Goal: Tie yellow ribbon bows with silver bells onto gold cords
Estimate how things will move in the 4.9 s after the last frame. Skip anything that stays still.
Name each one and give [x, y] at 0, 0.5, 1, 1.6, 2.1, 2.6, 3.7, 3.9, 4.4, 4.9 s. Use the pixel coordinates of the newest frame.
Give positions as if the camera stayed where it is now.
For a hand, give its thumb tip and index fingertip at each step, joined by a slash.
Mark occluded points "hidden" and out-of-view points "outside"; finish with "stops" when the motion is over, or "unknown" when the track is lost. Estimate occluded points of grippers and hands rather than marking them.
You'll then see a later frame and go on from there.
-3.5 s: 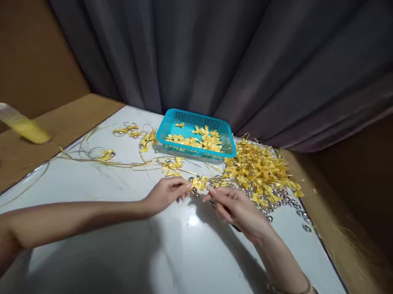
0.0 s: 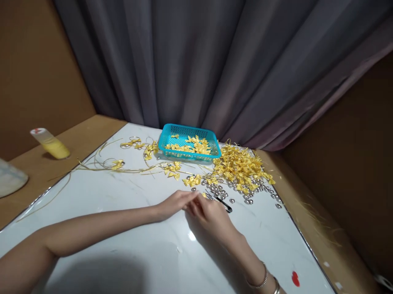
yellow ribbon bow with silver bell: [203, 195] [201, 204] [196, 203] stops
short gold cord: hidden hidden [190, 166] [202, 204] [192, 210] [194, 221] [193, 249] [195, 247] [199, 236] [198, 238]
left hand: [199, 191]/[201, 205] [202, 199]/[197, 203] [196, 194]/[199, 189] [198, 227]/[208, 205] [194, 215]/[198, 219] [193, 223]/[195, 228] [194, 259]/[193, 271] [193, 244]/[198, 257] [193, 240]/[194, 240] [194, 242]/[196, 236]
right hand: [195, 203]/[194, 207] [192, 174]/[192, 173] [188, 167]/[190, 169] [204, 197]/[208, 191] [207, 214]/[204, 203] [207, 221]/[200, 212] [199, 249]/[200, 233] [200, 246]/[201, 234] [205, 234]/[206, 223] [204, 238]/[206, 226]

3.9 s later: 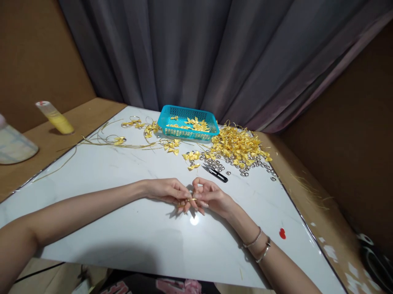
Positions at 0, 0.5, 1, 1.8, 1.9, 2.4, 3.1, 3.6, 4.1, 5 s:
short gold cord: [192, 199] [195, 192] [195, 194] [192, 200] [191, 200] [191, 204] [189, 203] [191, 200] [190, 203] [198, 181]
left hand: [190, 196]/[194, 208] [190, 194]/[191, 195] [190, 196]/[193, 194] [191, 201]/[191, 203] [191, 201]/[191, 204] [190, 202]/[189, 207] [190, 200]/[188, 209] [190, 200]/[189, 207] [190, 202]/[190, 208] [196, 172]/[192, 166]
right hand: [196, 198]/[197, 191] [201, 190]/[202, 183] [200, 192]/[202, 185] [193, 200]/[195, 208] [193, 202]/[197, 210] [194, 205]/[195, 211] [194, 202]/[194, 211] [195, 196]/[193, 212] [192, 201]/[193, 211] [203, 183]/[201, 188]

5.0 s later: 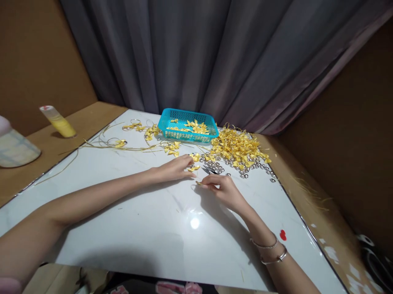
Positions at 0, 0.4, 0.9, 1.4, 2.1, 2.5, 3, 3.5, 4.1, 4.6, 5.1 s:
yellow ribbon bow with silver bell: [194, 168] [200, 174] [199, 182] [205, 182] [205, 185] [205, 185] [203, 185] [201, 182] [197, 176] stops
short gold cord: [198, 183] [201, 185] [202, 188] [201, 194] [207, 188] [206, 188] [205, 187] [204, 186] [199, 179] stops
left hand: [196, 174]/[192, 168] [196, 173]/[196, 178] [197, 180]/[202, 183] [200, 183]/[194, 189] [197, 188]/[197, 194] [202, 187]/[197, 194] [205, 189]/[197, 193] [202, 186]/[197, 191] [197, 172]/[193, 182] [197, 171]/[195, 182] [198, 178]/[196, 182]
right hand: [203, 184]/[201, 190] [206, 187]/[205, 190] [205, 190]/[205, 194] [206, 196]/[206, 202] [211, 187]/[205, 191] [212, 187]/[208, 193] [209, 187]/[208, 193] [208, 187]/[203, 191] [202, 178]/[200, 181] stops

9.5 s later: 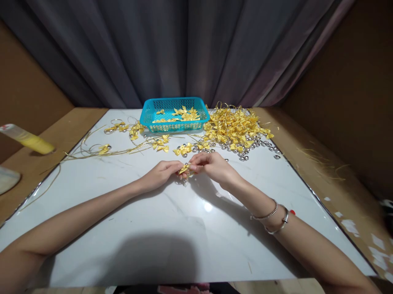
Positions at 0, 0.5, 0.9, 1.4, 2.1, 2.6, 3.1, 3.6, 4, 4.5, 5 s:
yellow ribbon bow with silver bell: [184, 170] [185, 169] [185, 169] [185, 166] [183, 166] [181, 162] [184, 168] [188, 176] [188, 178] [186, 180] [182, 165]
left hand: [184, 165]/[185, 177] [187, 167]/[185, 178] [185, 168]/[186, 177] [183, 167]/[183, 177] [181, 168]/[181, 177] [179, 163]/[182, 173] [182, 171]/[182, 179] [184, 181]/[184, 186] [184, 184]/[185, 187] [184, 185]/[185, 188] [179, 171]/[182, 175]
right hand: [191, 168]/[191, 172] [190, 169]/[190, 173] [193, 167]/[191, 170] [186, 171]/[188, 173] [186, 172]/[187, 177] [203, 153]/[200, 157] [205, 140]/[203, 136] [203, 167]/[200, 178] [203, 168]/[199, 179] [194, 174]/[195, 182] [188, 164]/[190, 164]

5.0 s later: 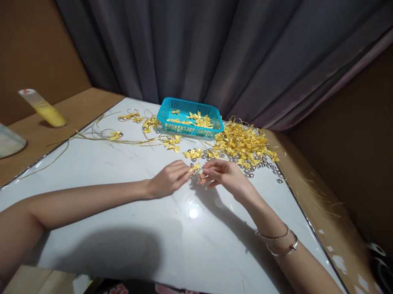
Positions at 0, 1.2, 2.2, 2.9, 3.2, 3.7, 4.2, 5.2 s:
yellow ribbon bow with silver bell: [195, 169] [195, 170] [184, 159] [182, 156] [188, 163] [194, 169] [188, 161] [195, 165]
short gold cord: [200, 174] [198, 175] hidden hidden [198, 174] [201, 186] [200, 182] [197, 174]
left hand: [191, 174]/[193, 179] [192, 174]/[191, 180] [188, 157]/[189, 165] [188, 153]/[188, 160] [192, 161]/[194, 168] [195, 166]/[197, 173] [191, 157]/[193, 163] [193, 162]/[194, 170]
right hand: [202, 169]/[205, 170] [202, 176]/[198, 178] [209, 176]/[210, 168] [211, 195]/[203, 191] [207, 178]/[208, 182] [203, 180]/[207, 188] [197, 187]/[193, 196] [205, 177]/[200, 181]

